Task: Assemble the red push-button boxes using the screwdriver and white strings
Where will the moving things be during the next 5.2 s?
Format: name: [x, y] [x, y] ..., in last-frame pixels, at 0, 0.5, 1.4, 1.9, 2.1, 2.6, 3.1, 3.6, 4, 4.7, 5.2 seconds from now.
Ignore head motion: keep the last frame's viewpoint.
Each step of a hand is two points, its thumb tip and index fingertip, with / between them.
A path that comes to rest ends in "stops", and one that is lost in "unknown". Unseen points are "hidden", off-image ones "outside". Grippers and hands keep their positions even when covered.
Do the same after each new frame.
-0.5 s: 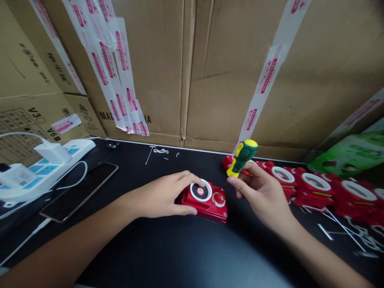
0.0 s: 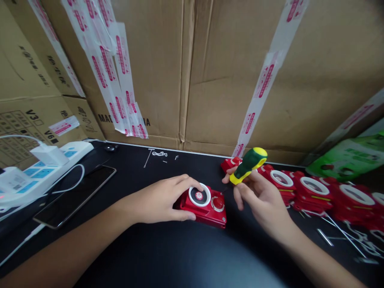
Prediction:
red push-button box with white ring: [203, 204] [203, 205] [202, 204] [202, 204] [202, 204] [202, 204] [201, 203] [202, 203] [202, 204] [199, 212] [200, 221]
left hand: [193, 219]/[206, 193] [194, 220]/[205, 193] [194, 218]/[204, 194] [193, 218]/[203, 193] [194, 218]/[203, 193] [193, 217]/[201, 194] [193, 218]/[202, 193] [193, 218]/[202, 193] [193, 218]/[203, 192] [188, 232]/[198, 186] [200, 205]/[203, 195]
right hand: [234, 178]/[228, 173] [232, 174]/[226, 178] [237, 174]/[226, 179] [239, 173]/[226, 174] [236, 175]/[233, 179] [237, 173]/[229, 177] [237, 176]/[232, 174] [234, 178]/[234, 178] [234, 179]/[230, 174] [237, 180]/[225, 174] [236, 183]/[227, 182]

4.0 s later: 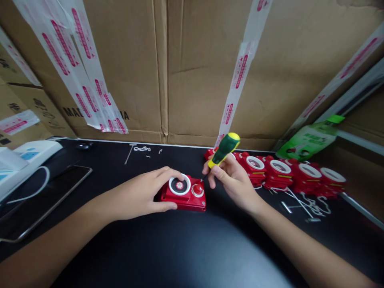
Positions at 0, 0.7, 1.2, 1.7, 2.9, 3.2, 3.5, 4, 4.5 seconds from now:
red push-button box with white ring: [184, 193] [181, 201] [180, 208] [183, 212] [182, 217] stops
green and yellow screwdriver: [221, 153] [219, 154] [216, 158] [216, 160] [223, 163] [216, 161] [218, 167] [216, 161] [213, 160]
left hand: [175, 207]/[185, 181] [171, 220]/[179, 176] [178, 193]/[184, 184] [198, 213]/[201, 193] [206, 204]/[198, 191] [201, 207]/[200, 194] [200, 207]/[199, 194] [198, 206]/[198, 194] [197, 205]/[198, 196]
right hand: [211, 165]/[209, 162] [214, 166]/[203, 162] [212, 169]/[205, 169] [214, 173]/[204, 172] [205, 179]/[206, 169] [206, 179]/[206, 167] [202, 187]/[206, 172] [201, 181]/[207, 165] [211, 173]/[203, 160]

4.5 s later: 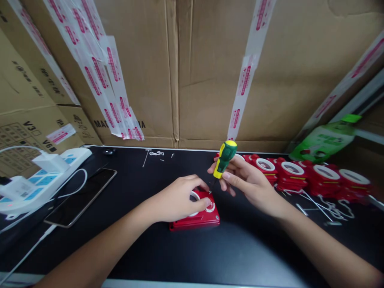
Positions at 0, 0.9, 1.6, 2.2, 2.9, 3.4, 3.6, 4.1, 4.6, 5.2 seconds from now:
red push-button box with white ring: [196, 214] [195, 207] [195, 207] [195, 207] [195, 207] [195, 207] [195, 207] [195, 207] [196, 206] [193, 198]
green and yellow screwdriver: [223, 162] [247, 149] [246, 146] [251, 143] [255, 142] [255, 142] [253, 142] [254, 141] [235, 172] [234, 174]
left hand: [210, 202]/[210, 195] [204, 185]/[202, 188] [169, 157]/[167, 153] [168, 160]/[167, 156] [165, 158]/[164, 154] [169, 164]/[168, 160] [169, 164]/[168, 161] [165, 163]/[168, 169] [197, 227]/[202, 192] [196, 215]/[199, 186]
right hand: [222, 173]/[214, 162] [240, 159]/[238, 147] [238, 155]/[238, 148] [244, 152]/[243, 144] [246, 152]/[246, 143] [246, 151]/[247, 144] [244, 151]/[244, 146] [246, 150]/[244, 144] [230, 179]/[225, 173] [227, 180]/[223, 176]

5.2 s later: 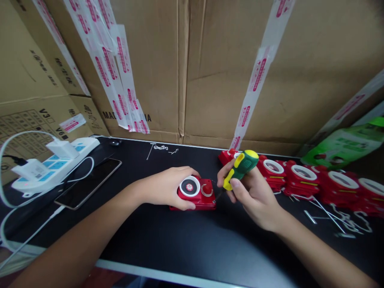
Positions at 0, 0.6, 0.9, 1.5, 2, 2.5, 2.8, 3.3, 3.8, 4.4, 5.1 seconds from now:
red push-button box with white ring: [194, 194] [194, 194] [193, 193] [193, 193] [193, 192] [193, 191] [197, 181] [196, 179] [199, 179] stops
green and yellow screwdriver: [238, 172] [231, 172] [231, 170] [234, 176] [231, 172] [228, 175] [233, 166] [229, 161] [229, 164] [223, 164] [225, 157]
left hand: [195, 210]/[201, 182] [194, 211]/[200, 182] [193, 210]/[201, 183] [193, 211]/[200, 181] [194, 211]/[202, 182] [193, 207]/[203, 180] [190, 193]/[195, 166] [189, 190]/[194, 166] [189, 189]/[195, 164] [193, 189]/[194, 167] [195, 191]/[195, 169]
right hand: [230, 177]/[226, 173] [221, 181]/[216, 177] [217, 187]/[216, 178] [215, 197]/[219, 184] [219, 190]/[216, 184] [216, 193]/[212, 187] [217, 180]/[218, 174] [214, 178]/[220, 174] [218, 179]/[222, 180] [218, 180]/[223, 169] [218, 174]/[225, 167]

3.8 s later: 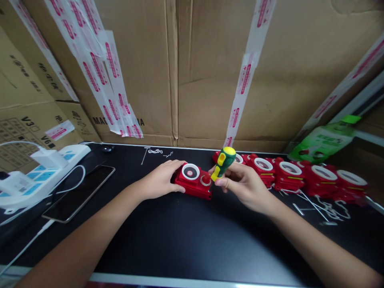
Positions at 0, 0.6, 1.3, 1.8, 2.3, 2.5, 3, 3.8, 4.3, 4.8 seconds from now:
green and yellow screwdriver: [221, 166] [216, 165] [217, 158] [226, 159] [226, 164] [224, 160] [230, 168] [226, 161] [227, 160] [223, 160]
right hand: [212, 181]/[215, 181] [212, 182]/[217, 170] [211, 175]/[218, 168] [218, 178]/[226, 174] [215, 182]/[221, 170] [213, 180]/[225, 173] [223, 186]/[223, 185] [216, 183]/[219, 170] [218, 182]/[220, 170] [220, 175]/[214, 162]

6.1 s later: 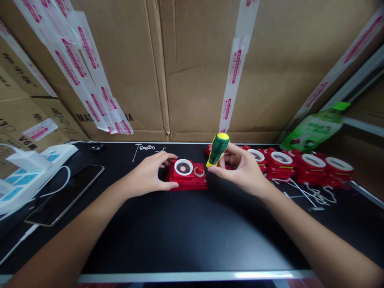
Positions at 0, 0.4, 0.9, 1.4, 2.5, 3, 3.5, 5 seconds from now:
right hand: [207, 170]/[211, 155] [203, 175]/[206, 163] [207, 171]/[206, 157] [201, 171]/[206, 160] [201, 174]/[207, 160] [209, 170]/[199, 158] [206, 168]/[207, 152] [211, 163]/[204, 151]

